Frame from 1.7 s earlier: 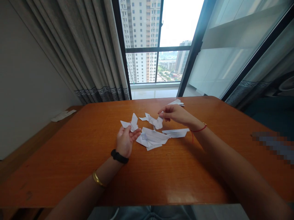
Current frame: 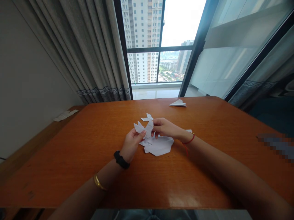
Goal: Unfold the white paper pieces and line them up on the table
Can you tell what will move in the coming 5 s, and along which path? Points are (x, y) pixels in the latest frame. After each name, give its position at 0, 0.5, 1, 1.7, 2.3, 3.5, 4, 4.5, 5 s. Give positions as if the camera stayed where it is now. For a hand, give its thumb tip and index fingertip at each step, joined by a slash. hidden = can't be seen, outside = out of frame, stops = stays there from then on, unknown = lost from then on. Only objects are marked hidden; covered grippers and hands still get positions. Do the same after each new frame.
white paper butterfly bunch: (144, 129) (146, 127) (135, 125) (142, 126) (145, 124) (154, 122) (154, 123) (154, 122) (155, 119)
white paper butterfly: (147, 118) (147, 118) (147, 117) (146, 124) hidden hidden hidden hidden hidden
left hand: (147, 131)/(145, 128) (149, 132)/(142, 128) (139, 127)/(138, 127) (147, 131)/(145, 128) (147, 131)/(143, 129) (153, 128)/(151, 119) (153, 128)/(151, 125) (154, 125)/(151, 125) (154, 123)/(153, 124)
right hand: (149, 129)/(151, 131) (147, 127)/(148, 130) (146, 120)/(150, 118) (146, 128)/(151, 126) (151, 125)/(155, 124) (156, 124)/(158, 125) (156, 125)/(157, 126) (156, 124)/(158, 125) (156, 122)/(156, 123)

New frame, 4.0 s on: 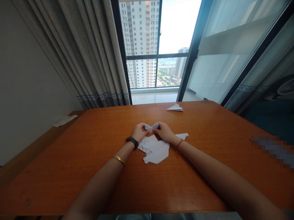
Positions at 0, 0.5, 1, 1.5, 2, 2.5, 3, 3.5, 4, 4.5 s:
white paper butterfly bunch: (151, 127) (152, 126) (152, 123) (177, 115) stops
long folded white paper: (182, 136) (182, 136) (182, 136) (182, 136) (182, 136) (169, 134) hidden hidden hidden hidden
stack of long folded white papers: (158, 153) (158, 153) (158, 153) (158, 153) (158, 153) (158, 153) (159, 159) (157, 148) (151, 146) (150, 151)
left hand: (151, 132)/(149, 129) (152, 129)/(149, 129) (152, 127)/(151, 128) (142, 132)/(142, 134) (141, 134)/(142, 137) (147, 142)/(146, 143) (145, 139)/(144, 143) (146, 140)/(146, 143) (150, 147)/(150, 137) (156, 159)/(149, 150)
right hand: (154, 129)/(155, 130) (154, 128)/(156, 129) (153, 126)/(154, 127) (179, 115)/(181, 116) (180, 112)/(184, 112) (175, 135)/(176, 132) (164, 161)/(158, 154) (161, 152)/(156, 142) (156, 149)/(154, 146) (154, 158)/(152, 150)

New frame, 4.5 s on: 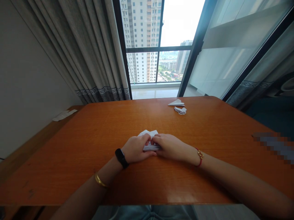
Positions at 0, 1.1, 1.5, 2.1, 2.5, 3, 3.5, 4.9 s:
stack of long folded white papers: (151, 146) (151, 134) (150, 145) (147, 129) (148, 129) (150, 127) (151, 129) (177, 118)
left hand: (157, 154)/(150, 145) (153, 141)/(150, 134) (145, 131)/(149, 137) (142, 126)/(146, 132) (146, 128)/(146, 130) (147, 130)/(143, 121) (145, 132)/(144, 123) (146, 128)/(144, 126)
right hand: (155, 153)/(153, 145) (155, 142)/(157, 141) (147, 149)/(152, 153) (155, 132)/(156, 133) (154, 128)/(157, 134) (158, 125)/(160, 126) (157, 125)/(157, 126) (182, 116)/(184, 116)

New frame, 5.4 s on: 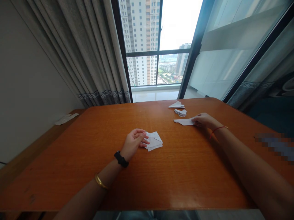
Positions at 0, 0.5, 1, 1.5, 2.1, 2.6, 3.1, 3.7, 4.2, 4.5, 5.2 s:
stack of square folded white papers: (153, 141) (153, 141) (151, 141) (148, 140) (153, 134) (152, 142) (152, 142) (154, 140) (159, 134) (159, 133) (155, 137)
left hand: (147, 132)/(144, 133) (146, 132)/(144, 133) (152, 150)/(146, 133) (148, 143)/(145, 125) (149, 136)/(148, 136) (144, 137)/(144, 135) (147, 144)/(146, 132) (147, 140)/(146, 128) (151, 149)/(147, 137) (150, 137)/(147, 134) (151, 132)/(150, 134)
right hand: (191, 122)/(193, 120) (191, 121)/(193, 120) (161, 136)/(162, 132) (161, 136)/(156, 128) (159, 131)/(161, 132) (164, 136)/(159, 139) (158, 144)/(160, 139) (157, 137)/(162, 137) (161, 131)/(166, 132) (161, 130)/(165, 132) (159, 135)/(160, 133)

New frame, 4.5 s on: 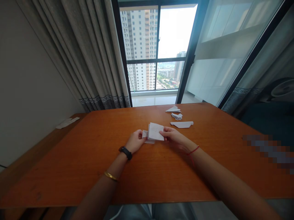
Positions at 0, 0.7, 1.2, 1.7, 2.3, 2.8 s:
stack of square folded white papers: (155, 132) (153, 136) (153, 135) (153, 137) stops
left hand: (148, 138)/(146, 136) (149, 134)/(149, 136) (152, 139)/(152, 134) (149, 140)/(150, 140) stops
right hand: (159, 132)/(162, 134) (156, 136)/(158, 134) (157, 135)/(160, 132) (156, 140)/(157, 138) (155, 139)/(155, 139) (157, 138)/(159, 140)

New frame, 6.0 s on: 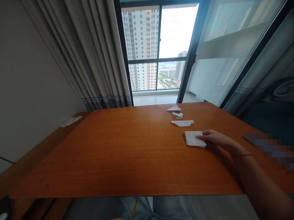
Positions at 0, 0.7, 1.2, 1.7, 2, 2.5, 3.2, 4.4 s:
stack of square folded white papers: (195, 139) (191, 138) stops
right hand: (195, 136)/(204, 141) (190, 132)/(193, 129) (194, 149)/(183, 130) (191, 145)/(183, 130) (190, 146)/(182, 131) (189, 145)/(182, 131) (190, 145)/(182, 131) (186, 142)/(183, 133)

